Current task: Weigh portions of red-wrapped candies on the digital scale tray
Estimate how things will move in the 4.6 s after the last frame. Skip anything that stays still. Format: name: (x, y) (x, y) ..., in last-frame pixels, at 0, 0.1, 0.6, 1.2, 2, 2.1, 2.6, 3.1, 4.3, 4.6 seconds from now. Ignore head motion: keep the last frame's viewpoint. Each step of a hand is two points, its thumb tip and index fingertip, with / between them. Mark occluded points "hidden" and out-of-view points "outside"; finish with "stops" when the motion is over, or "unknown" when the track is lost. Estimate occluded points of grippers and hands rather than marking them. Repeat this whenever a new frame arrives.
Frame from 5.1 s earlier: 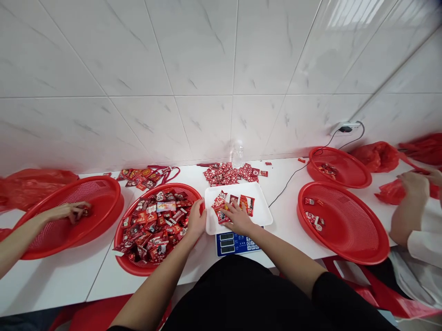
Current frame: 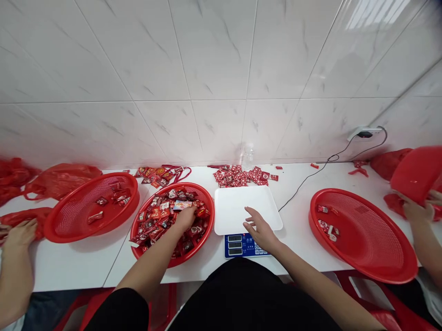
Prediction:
bunch of red-wrapped candies: hidden hidden hidden (222, 199) (237, 204) (237, 204) (237, 204) (239, 204) (244, 204) (245, 202)
left hand: (193, 215)/(197, 211) (191, 211)/(194, 208) (195, 217)/(199, 211) (225, 200)/(223, 193) (198, 213)/(198, 212) (196, 211)/(196, 212) (197, 206)/(195, 207) (232, 192)/(232, 195) (239, 217)/(240, 198) (243, 213)/(242, 200)
right hand: (246, 223)/(245, 208) (247, 223)/(246, 208) (246, 223)/(245, 209) (249, 221)/(248, 207) (247, 225)/(246, 213) (248, 225)/(246, 213) (248, 225)/(246, 213) (248, 223)/(246, 211) (240, 220)/(240, 202) (238, 217)/(238, 201)

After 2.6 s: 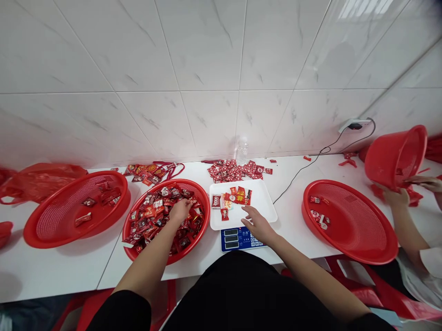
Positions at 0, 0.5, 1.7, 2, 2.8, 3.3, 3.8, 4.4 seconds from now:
bunch of red-wrapped candies: (232, 200) (234, 199) (239, 199) (240, 198) (257, 195) (251, 205) (248, 206) (243, 211)
left hand: (191, 203)/(189, 205) (227, 187)/(227, 191) (234, 212)/(235, 194) (238, 208)/(237, 195) (233, 197)/(236, 194) (229, 202)/(232, 203) (233, 205)/(229, 204) (240, 213)/(240, 208)
right hand: (243, 220)/(241, 208) (243, 218)/(241, 206) (236, 215)/(235, 197) (233, 212)/(233, 196) unknown

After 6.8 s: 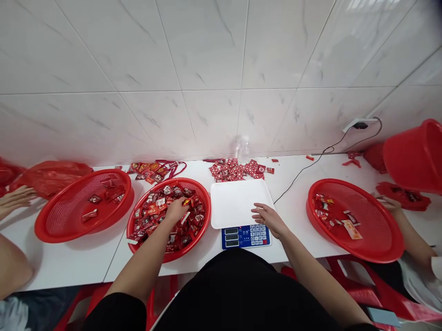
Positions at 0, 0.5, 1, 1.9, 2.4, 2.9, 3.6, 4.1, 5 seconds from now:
bunch of red-wrapped candies: (186, 203) (213, 186) (238, 200) (238, 205) (231, 208) (234, 209) (236, 206) stops
left hand: (188, 205)/(189, 200) (217, 186)/(214, 182) (234, 202)/(233, 194) (219, 204)/(220, 197) (201, 217)/(198, 208) (200, 210)/(198, 210) (230, 201)/(229, 197) (233, 205)/(232, 199) (233, 205)/(232, 199)
right hand: (256, 209)/(254, 205) (257, 210)/(255, 207) (252, 209)/(252, 201) (241, 190)/(243, 184) (236, 217)/(235, 203) (247, 217)/(246, 204) (256, 212)/(251, 205) (255, 207)/(254, 200) (275, 256)/(267, 246)

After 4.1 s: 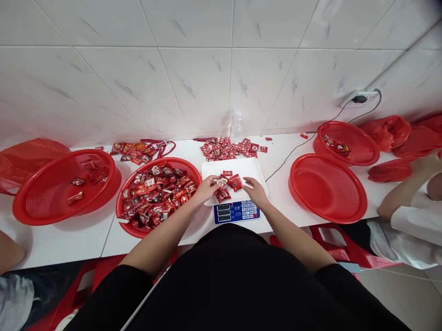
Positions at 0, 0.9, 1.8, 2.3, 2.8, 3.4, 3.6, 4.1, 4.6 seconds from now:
bunch of red-wrapped candies: (227, 185) (228, 184) (225, 184) (225, 184) (225, 185) (224, 184) (224, 185) (217, 181) (221, 186)
left hand: (221, 184)/(221, 178) (221, 184)/(221, 179) (213, 178)/(212, 173) (211, 181)/(211, 175) (214, 187)/(215, 181) (220, 190)/(222, 182) (218, 189)/(222, 184) (204, 181)/(200, 178) (213, 184)/(211, 179)
right hand: (244, 185)/(243, 179) (262, 228)/(255, 221) (258, 224)/(251, 216) (252, 204)/(246, 197) (243, 190)/(240, 183) (237, 192)/(235, 182) (236, 192)/(234, 181) (238, 181)/(234, 174) (224, 184)/(225, 173)

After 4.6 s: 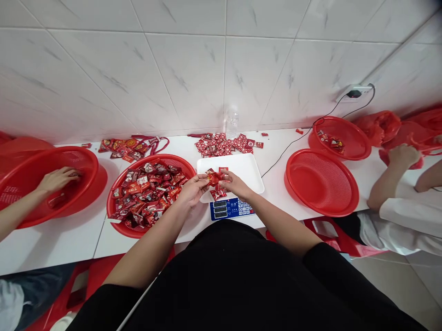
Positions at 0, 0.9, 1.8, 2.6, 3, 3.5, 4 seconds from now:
bunch of red-wrapped candies: (216, 183) (231, 179) (218, 181) (221, 180) (220, 180) (252, 167) (294, 171)
left hand: (208, 181)/(206, 176) (218, 181)/(217, 172) (212, 178)/(212, 178) (188, 186)/(185, 179) (193, 191)/(192, 186) (200, 192)/(201, 187) (217, 179)/(219, 172)
right hand: (219, 181)/(220, 170) (242, 176)/(242, 177) (226, 184)/(224, 177) (210, 196)/(210, 177) (214, 190)/(215, 177) (253, 157)/(254, 157) (286, 173)/(297, 164)

